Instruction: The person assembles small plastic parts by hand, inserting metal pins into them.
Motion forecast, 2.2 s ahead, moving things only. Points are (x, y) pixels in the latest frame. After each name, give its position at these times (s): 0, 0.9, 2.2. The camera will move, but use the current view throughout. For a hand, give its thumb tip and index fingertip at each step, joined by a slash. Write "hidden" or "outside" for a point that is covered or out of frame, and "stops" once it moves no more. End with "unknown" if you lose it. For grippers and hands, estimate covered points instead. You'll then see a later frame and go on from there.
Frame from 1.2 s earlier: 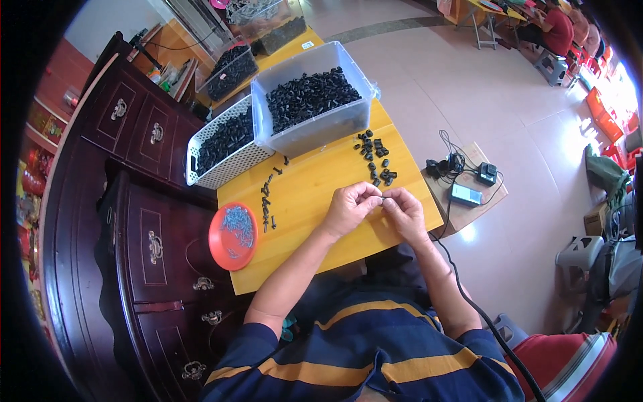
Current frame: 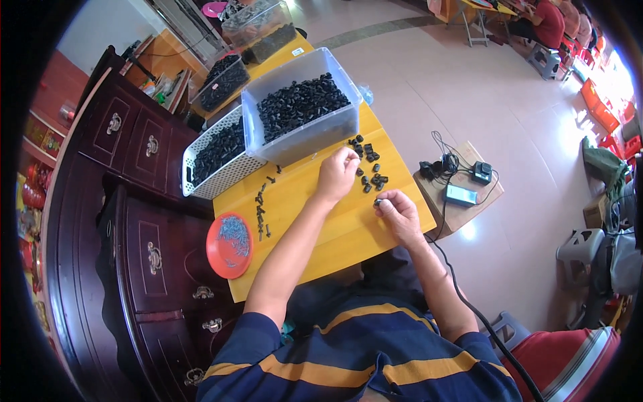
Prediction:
small black plastic cap: (378, 202) (343, 222) (343, 227)
left hand: (357, 161)/(356, 161) (322, 229)/(322, 224) (337, 229)/(336, 229)
right hand: (382, 202)/(379, 199) (349, 222)/(346, 219) (345, 229)/(347, 228)

